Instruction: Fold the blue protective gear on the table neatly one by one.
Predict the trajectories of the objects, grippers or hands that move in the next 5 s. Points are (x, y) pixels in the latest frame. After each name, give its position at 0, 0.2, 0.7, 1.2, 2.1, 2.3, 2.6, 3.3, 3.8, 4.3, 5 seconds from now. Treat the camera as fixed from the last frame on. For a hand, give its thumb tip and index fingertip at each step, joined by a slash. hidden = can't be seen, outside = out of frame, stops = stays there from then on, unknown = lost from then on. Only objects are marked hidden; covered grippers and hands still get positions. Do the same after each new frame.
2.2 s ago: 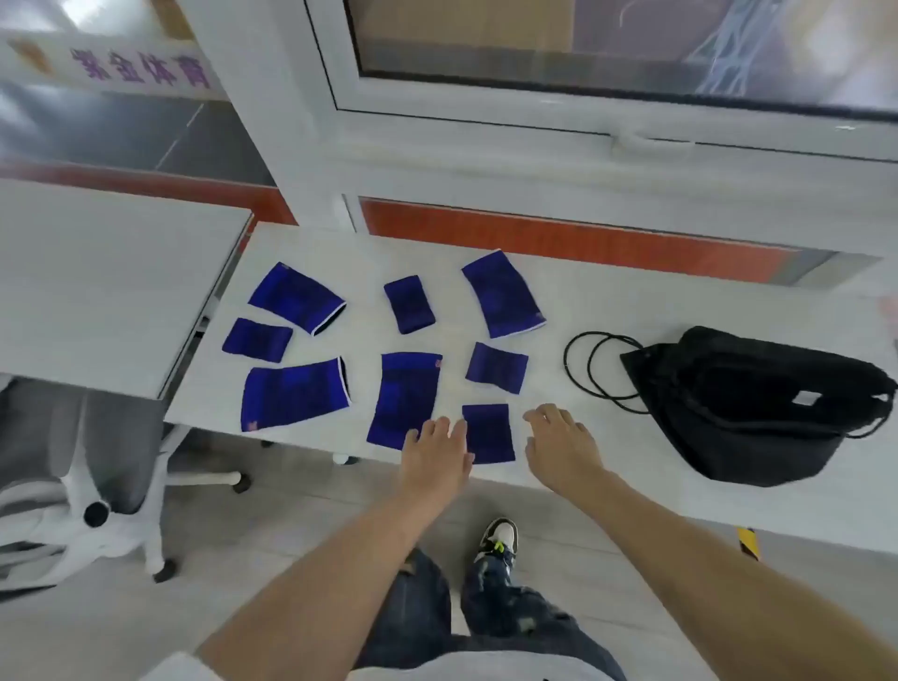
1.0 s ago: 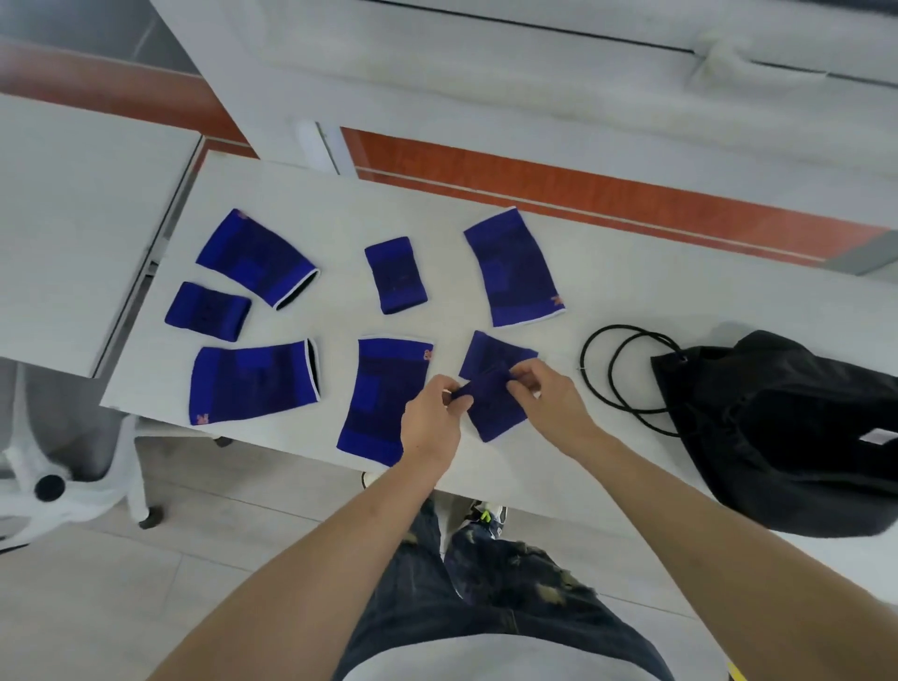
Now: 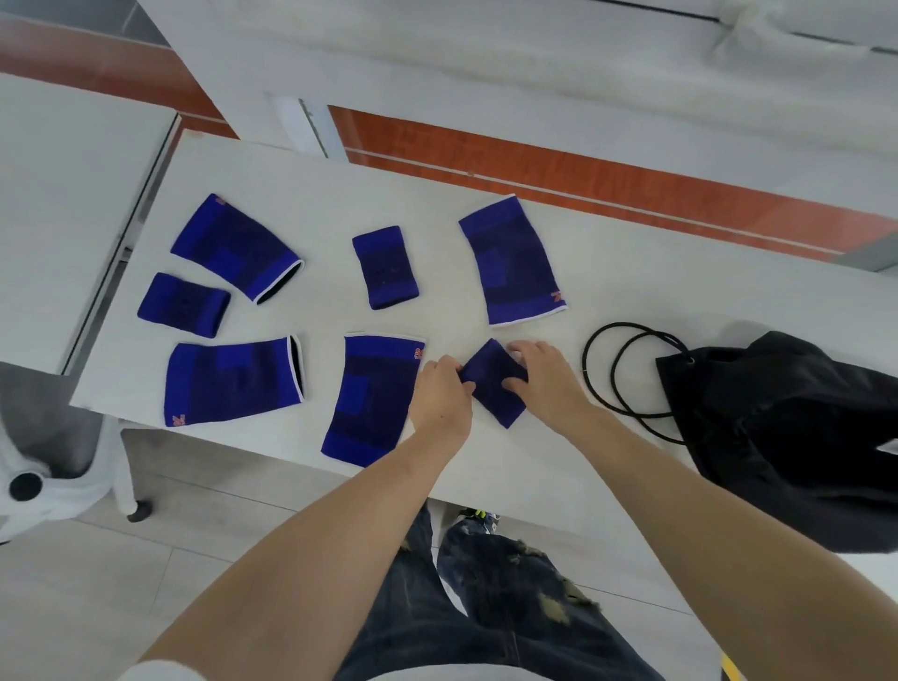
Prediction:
blue wristband: (494, 382) (495, 393) (504, 380) (503, 421) (506, 422) (508, 422) (505, 422) (511, 423) (502, 421) (502, 421) hidden
blue wristband: (494, 382) (495, 393) (503, 379) (502, 422) (506, 420) (507, 420) (505, 421) (510, 422) (502, 421) (502, 421) hidden
left hand: (467, 379)/(459, 370) (468, 387)/(462, 378) (479, 397)/(483, 374) (485, 439)/(489, 417) (464, 433)/(486, 392) (449, 450)/(485, 406) (458, 454)/(486, 405) (465, 451)/(492, 404) (450, 416)/(450, 380) (356, 354)/(359, 330) (303, 294)/(310, 271)
right hand: (506, 380)/(510, 349) (508, 391)/(514, 373) (535, 399)/(527, 383) (522, 444)/(517, 424) (522, 416)/(520, 399) (527, 422)/(521, 397) (527, 430)/(522, 399) (527, 420)/(523, 397) (516, 415)/(511, 401) (430, 344)/(429, 328) (382, 278)/(404, 263)

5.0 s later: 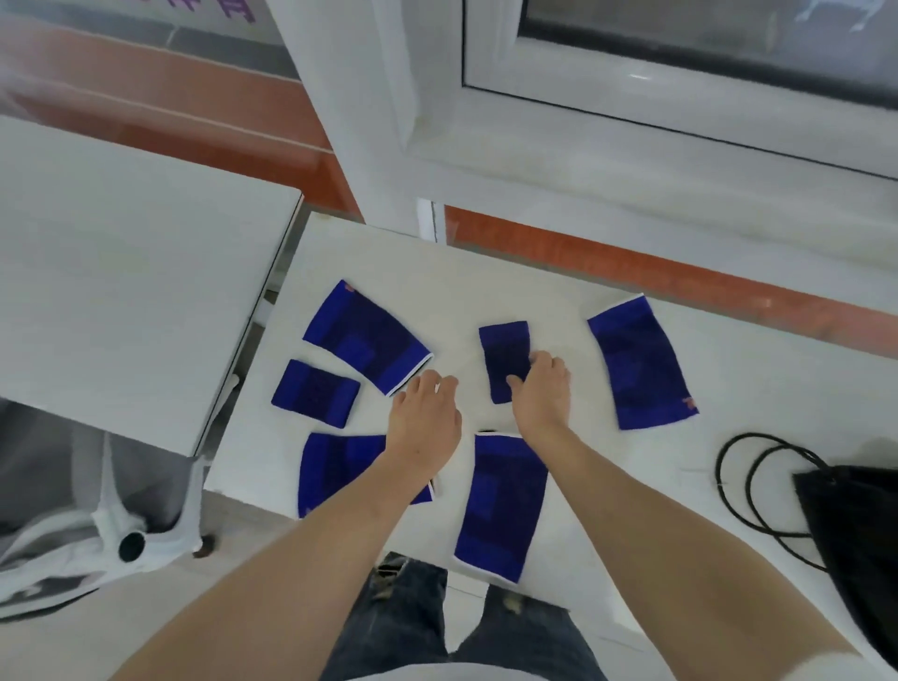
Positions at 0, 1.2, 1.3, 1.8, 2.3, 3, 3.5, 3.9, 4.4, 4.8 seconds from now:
blue wristband: (505, 359) (301, 393) (301, 394) (306, 398) (295, 387) (294, 400) stops
blue wristband: (316, 393) hidden hidden (306, 398) (303, 397) stops
left hand: (449, 400)/(452, 374) (272, 401)/(270, 402) (273, 401)/(271, 402) (277, 401)/(273, 397) (285, 397)/(282, 385) (279, 421)/(272, 403) (271, 404)/(271, 379) (276, 406)/(277, 386) (272, 408)/(272, 381) (280, 399)/(263, 367)
right hand: (514, 377)/(533, 360) (327, 379)/(331, 381) (325, 378)/(330, 380) (327, 384)/(336, 376) (308, 380)/(303, 354) (310, 416)/(316, 394) (305, 386)/(310, 357) (308, 384)/(308, 367) (305, 379)/(305, 365) (312, 394)/(303, 365)

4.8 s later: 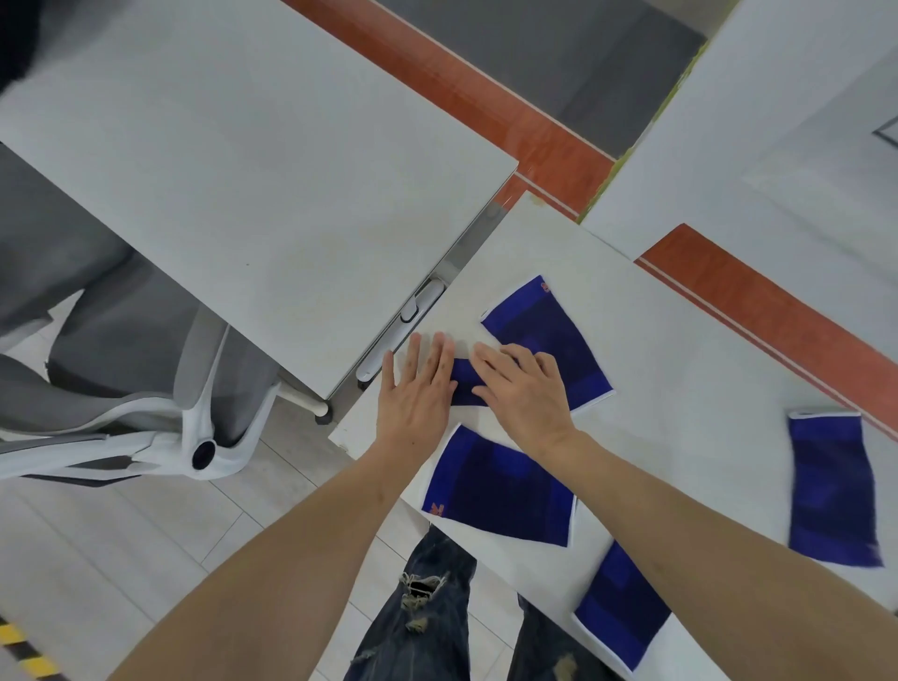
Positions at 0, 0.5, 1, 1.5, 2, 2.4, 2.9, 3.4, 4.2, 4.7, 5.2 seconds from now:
blue support sleeve with white trim: (547, 338) (547, 338) (547, 338) (550, 347) (592, 377) (623, 400) (640, 408) (638, 411) (596, 474) (580, 449) (574, 448)
blue support sleeve with white trim: (498, 487) (498, 487) (498, 487) (515, 496) (532, 497) (568, 494) (594, 474) (653, 540) (653, 540) (609, 476) (602, 465)
left hand: (450, 379)/(440, 338) (455, 385)/(448, 343) (453, 385)/(451, 342) (457, 458)/(465, 435) (510, 509)/(514, 459) (556, 513)/(564, 456) (553, 480)/(584, 431) (661, 410)/(654, 402) (579, 450)/(590, 424) (550, 466)/(552, 422) (540, 455)/(537, 411)
right hand: (482, 386)/(482, 352) (485, 390)/(483, 355) (498, 396)/(499, 364) (561, 405)/(560, 375) (613, 420)/(612, 409) (640, 438)/(674, 406) (660, 451)/(673, 441) (678, 474)/(664, 444) (621, 465)/(618, 456) (606, 441)/(610, 436) (598, 440)/(614, 422)

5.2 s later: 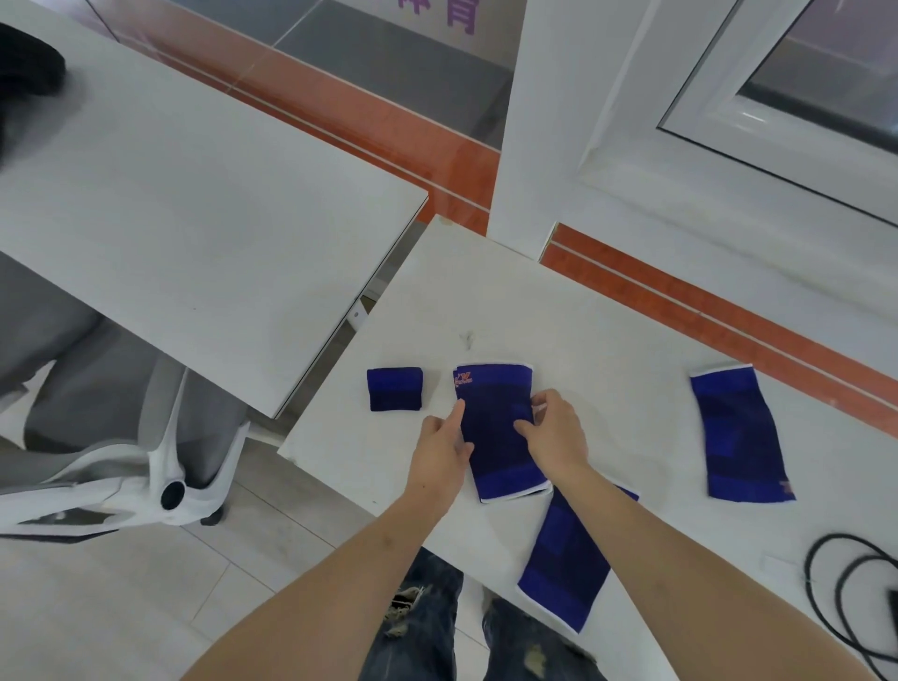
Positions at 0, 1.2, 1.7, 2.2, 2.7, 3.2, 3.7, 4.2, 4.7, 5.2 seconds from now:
blue support sleeve with white trim: (498, 430) (534, 344) (522, 409) (514, 404) stops
blue support sleeve with white trim: (498, 430) (542, 348) (525, 420) (516, 405) stops
blue support sleeve with white trim: (741, 434) (741, 434) (741, 434) (741, 434) (741, 434) (741, 434) (741, 434) (738, 438) (732, 449) (747, 458)
blue support sleeve with white trim: (570, 557) (570, 557) (570, 557) (570, 557) (570, 557) (570, 557) (606, 557) (697, 520) (777, 536) outside
left hand: (464, 439)/(460, 401) (489, 335)/(498, 329) (487, 431)/(490, 408) (478, 421)/(492, 390) (497, 425)/(504, 382) (500, 422)/(509, 387) (575, 540)/(589, 511) (607, 519)/(621, 463) (617, 507)/(623, 458) (739, 504)/(730, 455)
right hand: (518, 419)/(531, 402) (569, 373)/(565, 354) (559, 431)/(552, 421) (549, 403)/(559, 390) (534, 420)/(544, 380) (557, 425)/(566, 387) (679, 503)/(676, 482) (749, 502)/(760, 477) (779, 511)/(784, 505) (838, 483)/(824, 463)

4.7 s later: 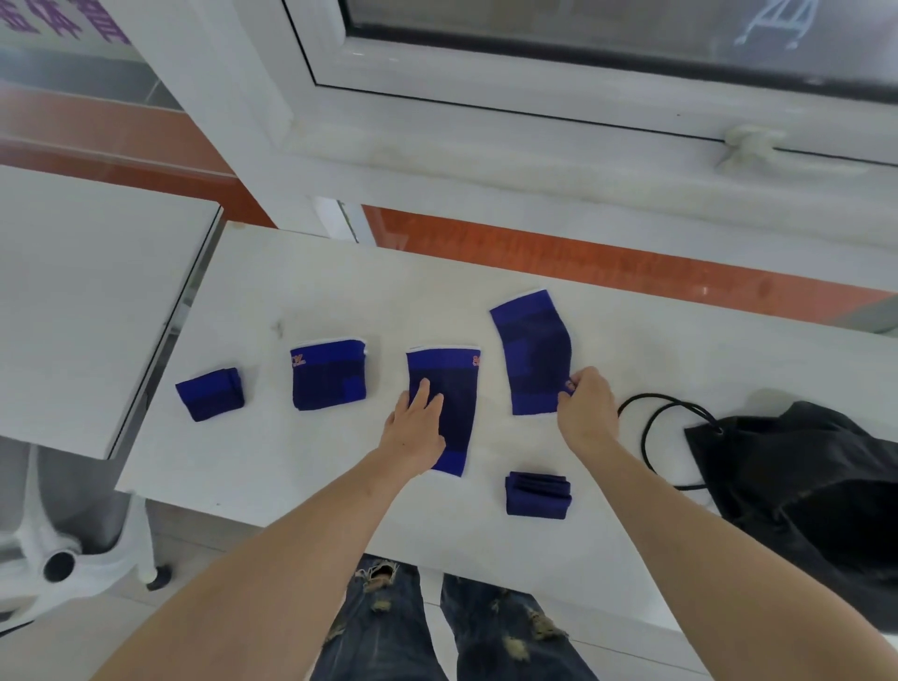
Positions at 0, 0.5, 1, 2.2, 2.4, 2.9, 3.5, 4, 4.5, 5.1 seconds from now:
blue support sleeve with white trim: (535, 352) (511, 354) (464, 385) (441, 404) (441, 404) (440, 406) (446, 417) (449, 417) (451, 410) (446, 364)
blue support sleeve with white trim: (446, 407) (395, 498) (395, 498) (407, 377) (408, 379) (410, 386) (420, 403) (426, 406) (427, 399) (417, 362)
left hand: (434, 435)/(436, 390) (492, 396)/(483, 356) (427, 351)/(442, 345) (402, 402)/(413, 362) (400, 406)/(416, 371) (396, 403)/(409, 388) (396, 395)/(418, 391) (413, 395)/(430, 387) (434, 369)/(441, 377) (418, 322)/(425, 332)
right hand: (569, 392)/(571, 386) (553, 350)/(540, 336) (493, 392)/(489, 367) (465, 425)/(485, 383) (466, 422)/(483, 385) (478, 429)/(477, 395) (488, 438)/(480, 402) (484, 409)/(486, 389) (493, 370)/(484, 372) (495, 342)/(476, 354)

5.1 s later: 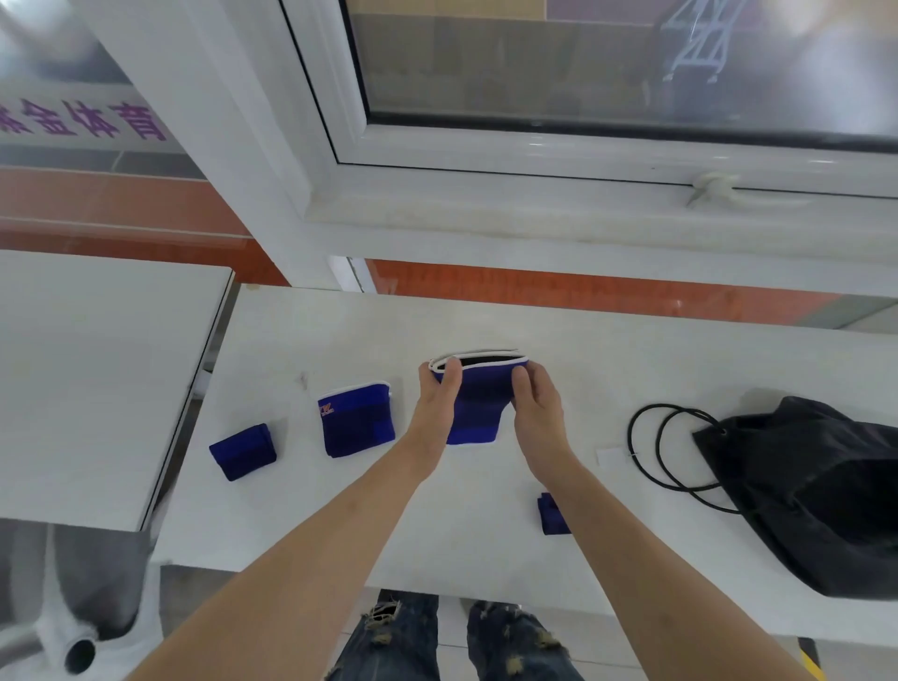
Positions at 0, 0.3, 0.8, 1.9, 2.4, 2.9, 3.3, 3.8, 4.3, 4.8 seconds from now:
blue wristband: (554, 515) (554, 515) (554, 515) (554, 515) (554, 515) (554, 515) (554, 515) (560, 524) (426, 490) (300, 458)
blue wristband: (554, 515) (554, 515) (554, 515) (554, 515) (554, 515) (554, 515) (554, 515) (560, 524) (426, 490) (300, 458)
blue support sleeve with white trim: (480, 397) (478, 397) (488, 378) (477, 427) (486, 428) (489, 428) (479, 428) stops
blue support sleeve with white trim: (480, 397) (478, 397) (488, 378) (477, 427) (486, 428) (489, 428) (479, 428) stops
left hand: (454, 362)/(457, 370) (443, 368)/(460, 374) (457, 388)/(459, 365) (453, 435)/(439, 393) (479, 446)/(470, 406) (479, 446)/(476, 402) (505, 500)/(509, 466) (478, 536)/(480, 500) (357, 508)/(356, 478) (246, 459)/(238, 425)
right hand: (522, 373)/(507, 385) (519, 376)/(505, 381) (525, 378)/(519, 351) (507, 422)/(515, 416) (508, 444)/(509, 410) (513, 441)/(506, 405) (577, 503)/(574, 478) (560, 537)/(563, 505) (432, 498)/(441, 466) (340, 469)/(342, 452)

